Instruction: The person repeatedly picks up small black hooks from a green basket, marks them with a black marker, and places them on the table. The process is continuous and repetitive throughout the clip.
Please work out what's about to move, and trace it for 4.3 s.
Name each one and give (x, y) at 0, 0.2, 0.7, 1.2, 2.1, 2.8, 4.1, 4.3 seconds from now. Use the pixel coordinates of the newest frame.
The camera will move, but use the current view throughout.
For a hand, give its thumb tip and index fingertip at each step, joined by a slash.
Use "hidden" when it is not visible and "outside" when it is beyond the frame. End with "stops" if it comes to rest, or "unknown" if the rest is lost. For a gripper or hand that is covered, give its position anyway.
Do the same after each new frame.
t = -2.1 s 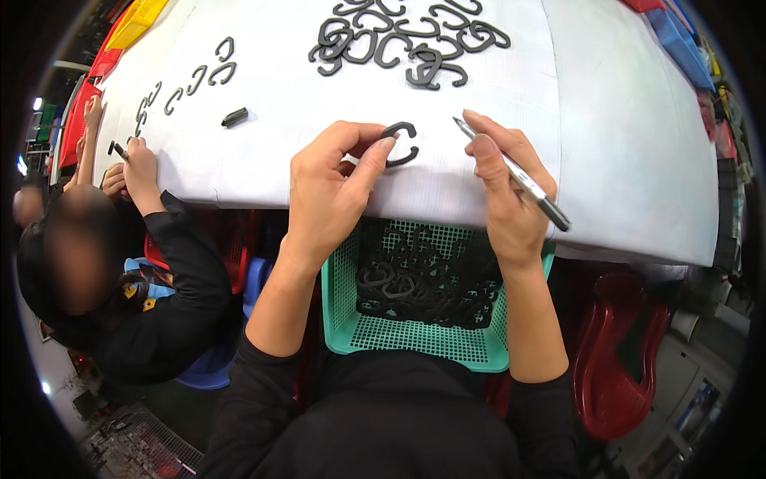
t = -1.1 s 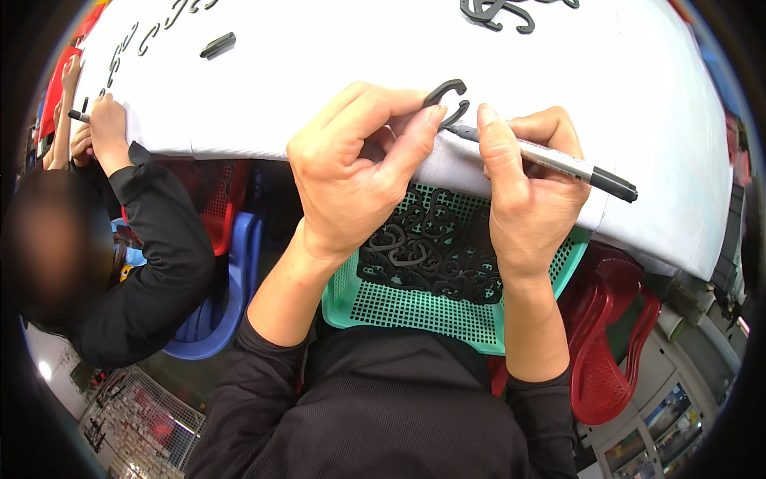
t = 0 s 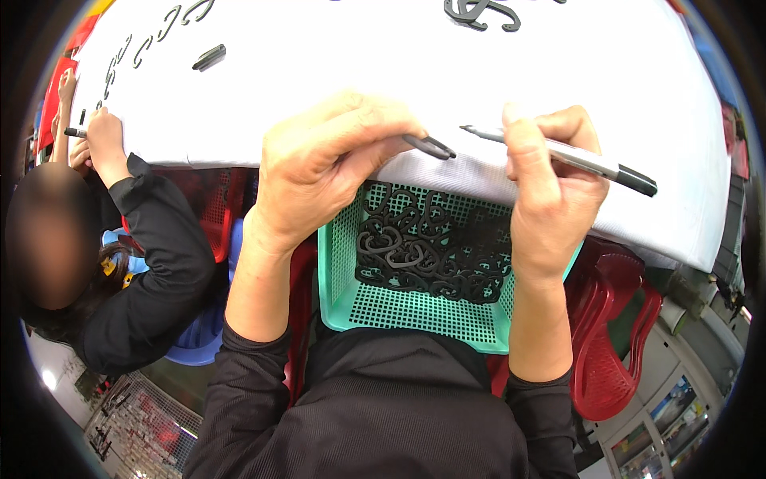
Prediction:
black marker with silver barrel: (563, 154) (537, 146) (534, 150) (540, 155) (579, 143) (531, 138) stops
black C-shaped hook: (427, 145) (421, 152) (420, 153) (421, 154) (440, 100) (432, 88) (414, 129) (414, 128)
left hand: (384, 137)/(410, 123) (377, 142)/(409, 131) (375, 146)/(407, 135) (376, 146)/(409, 134) (409, 114)/(425, 89) (418, 99)/(417, 80) (403, 114)/(424, 89) (405, 115)/(425, 88)
right hand: (505, 120)/(527, 144) (475, 121)/(497, 144) (459, 119)/(483, 148) (475, 118)/(493, 141) (525, 94)/(515, 88) (462, 102)/(482, 117) (468, 105)/(485, 121) (460, 107)/(478, 129)

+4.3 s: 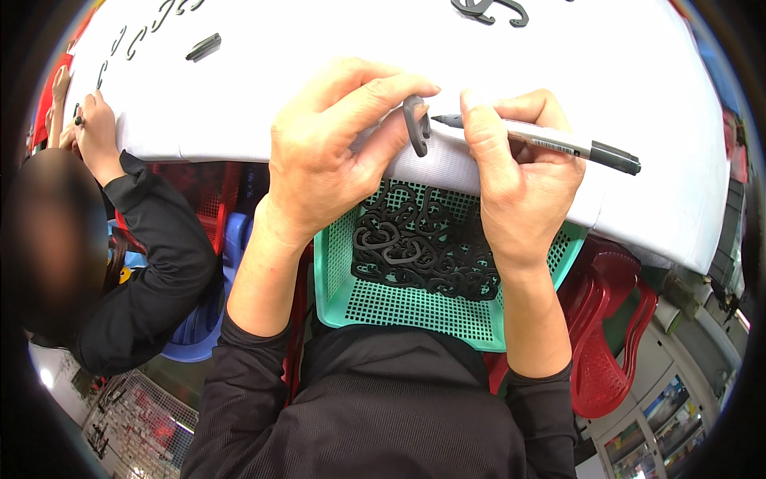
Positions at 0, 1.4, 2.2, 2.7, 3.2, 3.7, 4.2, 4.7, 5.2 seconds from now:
black marker with silver barrel: (539, 138) (496, 38) (593, 151) (547, 156) (545, 157) (595, 171) (547, 165) (551, 166) (525, 180)
black C-shaped hook: (474, 5) outside (434, 104) (432, 128) (433, 132) (432, 137) (429, 147) (433, 146) (468, 129)
left hand: (407, 109)/(429, 82) (429, 180)/(472, 159) (420, 136)/(434, 71) (421, 157)/(438, 96) (422, 159)/(440, 99) (398, 128)/(444, 94) (396, 139)/(442, 108) (397, 137)/(452, 106) (434, 130)/(485, 73)
right hand: (465, 103)/(483, 126) (473, 13)/outside (547, 90)/(531, 79) (483, 111)/(505, 142) (476, 113)/(499, 147) (550, 119)/(567, 155) (486, 121)/(505, 152) (497, 118)/(514, 145) (474, 119)/(505, 111)

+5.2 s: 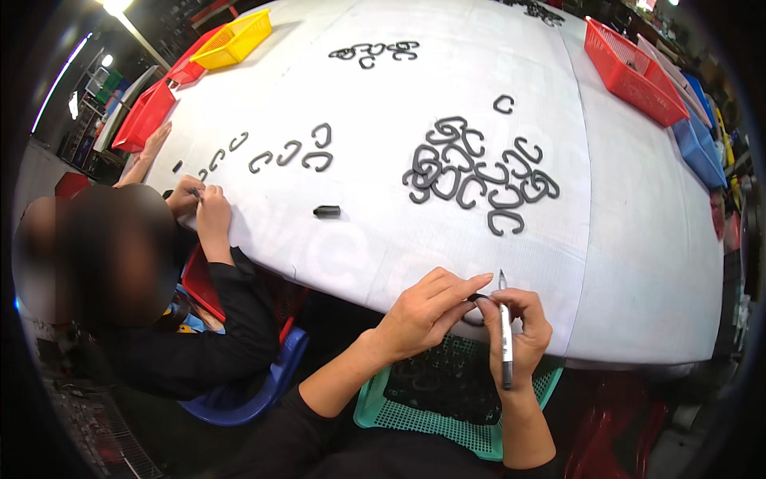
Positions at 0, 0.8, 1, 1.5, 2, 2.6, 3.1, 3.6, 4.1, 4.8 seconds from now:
black marker with silver barrel: (506, 333) (528, 319) (519, 320) (515, 318) (516, 321) (518, 318) (515, 318) (527, 321) (538, 240) (542, 268)
black C-shaped hook: (476, 308) (459, 279) (461, 279) (463, 281) (463, 283) (457, 300) (456, 301) (454, 304) hidden hidden
black C-shaped hook: (506, 220) (506, 220) (506, 220) (506, 220) (506, 220) (506, 220) (506, 220) (506, 220) (505, 218) (494, 265)
left hand: (460, 306)/(489, 277) (449, 282)/(454, 271) (454, 284)/(456, 271) (456, 285)/(460, 272) (453, 287)/(459, 273) (448, 291)/(465, 276) (447, 291)/(465, 278) (438, 296)/(465, 282) (449, 356)/(480, 344) (465, 260)/(497, 238)
right hand: (481, 301)/(498, 296) (497, 295)/(502, 298) (483, 289)/(496, 305) (482, 290)/(494, 306) (487, 294)/(499, 309) (487, 293)/(499, 309) (481, 291)/(491, 308) (502, 291)/(513, 297) (515, 229)/(519, 209) (512, 260)/(515, 242)

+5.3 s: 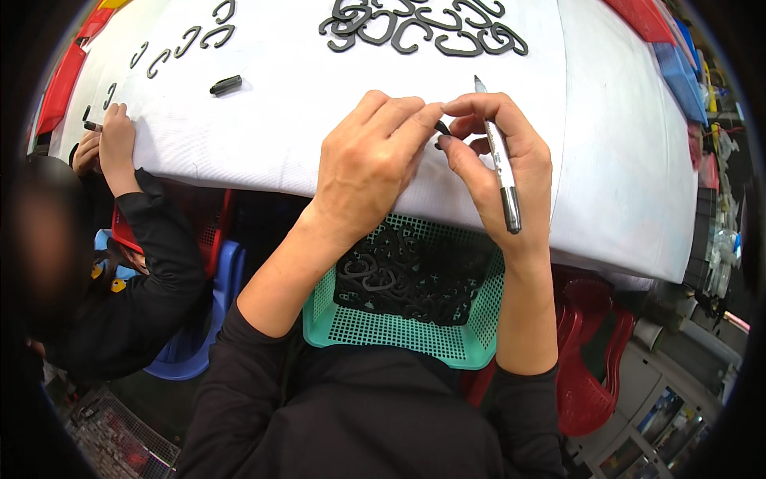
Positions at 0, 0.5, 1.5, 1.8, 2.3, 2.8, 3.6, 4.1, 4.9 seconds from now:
black marker with silver barrel: (499, 156) (504, 195) (484, 183) (515, 192) (513, 200) (489, 189) (491, 189) (520, 181) (502, 199)
black C-shaped hook: (442, 132) (395, 168) (397, 171) (402, 169) (411, 152) (407, 143) (409, 147) (437, 154) (417, 147)
left hand: (415, 128)/(440, 101) (389, 157)/(398, 138) (387, 159)/(398, 141) (390, 158)/(401, 137) (402, 152)/(412, 121) (406, 146)/(407, 112) (403, 150)/(403, 112) (397, 161)/(423, 135) (404, 157)/(401, 142)
right hand: (454, 136)/(455, 109) (453, 161)/(470, 167) (430, 156)/(445, 180) (480, 156)/(495, 179) (464, 164)/(483, 184) (438, 156)/(457, 175) (440, 150)/(458, 133) (459, 153)/(476, 139) (458, 162)/(475, 178)

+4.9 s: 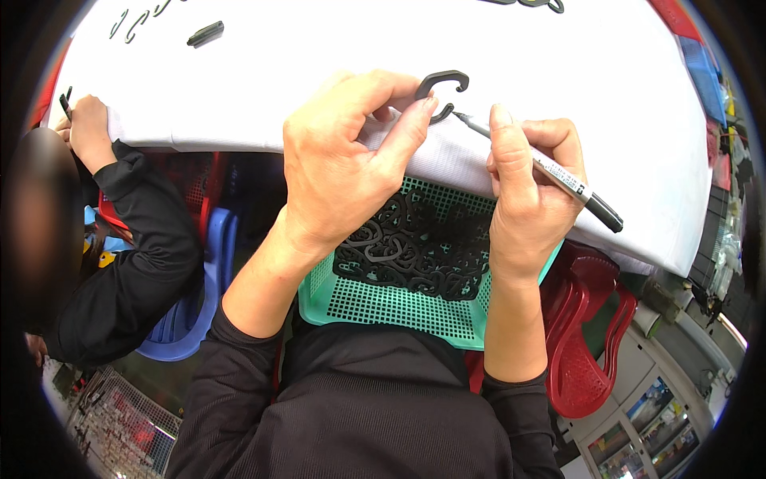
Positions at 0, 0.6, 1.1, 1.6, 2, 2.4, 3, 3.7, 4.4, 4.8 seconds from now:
black marker with silver barrel: (542, 165) (529, 164) (530, 165) (546, 165) (539, 163) (532, 161) (525, 24) (568, 178) (541, 150) (539, 148)
black C-shaped hook: (439, 93) (440, 93) (443, 94) (427, 125) (427, 126) (425, 125) hidden hidden hidden hidden
black C-shaped hook: hidden hidden hidden hidden hidden hidden outside (444, 104) stops
left hand: (421, 106)/(419, 87) (425, 104)/(420, 89) (425, 104)/(423, 88) (411, 112)/(433, 89) (409, 113)/(435, 90) (410, 114)/(432, 90) (419, 176)/(455, 154) (435, 101)/(435, 78) (436, 102)/(434, 87) (440, 103)/(433, 91)
right hand: (491, 114)/(510, 137) (474, 117)/(496, 141) (479, 118)/(501, 143) (499, 119)/(516, 145) unknown

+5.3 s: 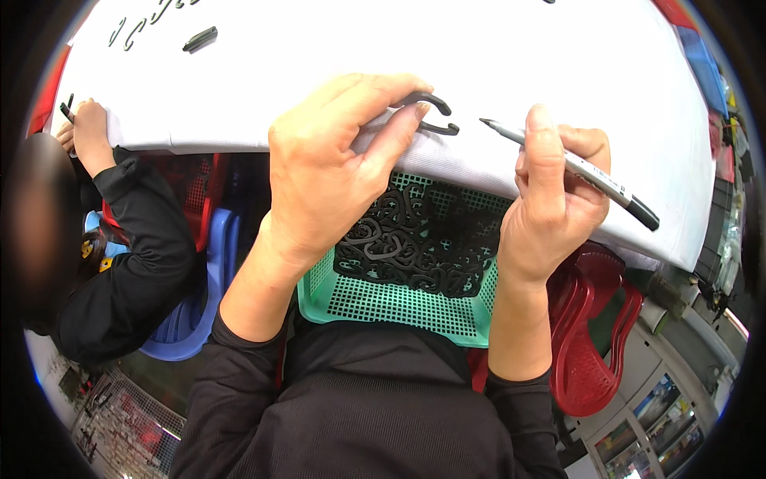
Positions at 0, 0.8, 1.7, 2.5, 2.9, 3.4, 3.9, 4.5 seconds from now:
black marker with silver barrel: (574, 165) (526, 145) (565, 140) (525, 148) (521, 145) (541, 161) (527, 144) (523, 141)
black C-shaped hook: (426, 113) (417, 132) (464, 147) (424, 91) (430, 91) (430, 98) (407, 121) (408, 121)
left hand: (402, 107)/(418, 80) (389, 118)/(414, 90) (420, 129)/(463, 102) (410, 101)/(412, 81) (412, 103)/(412, 83) (402, 106)/(410, 82) stops
right hand: (528, 115)/(542, 143) (456, 109)/(478, 134) (505, 101)/(508, 92) (465, 109)/(487, 131) (456, 106)/(478, 130) (492, 118)/(511, 141) (465, 106)/(487, 131) (455, 101)/(479, 129)

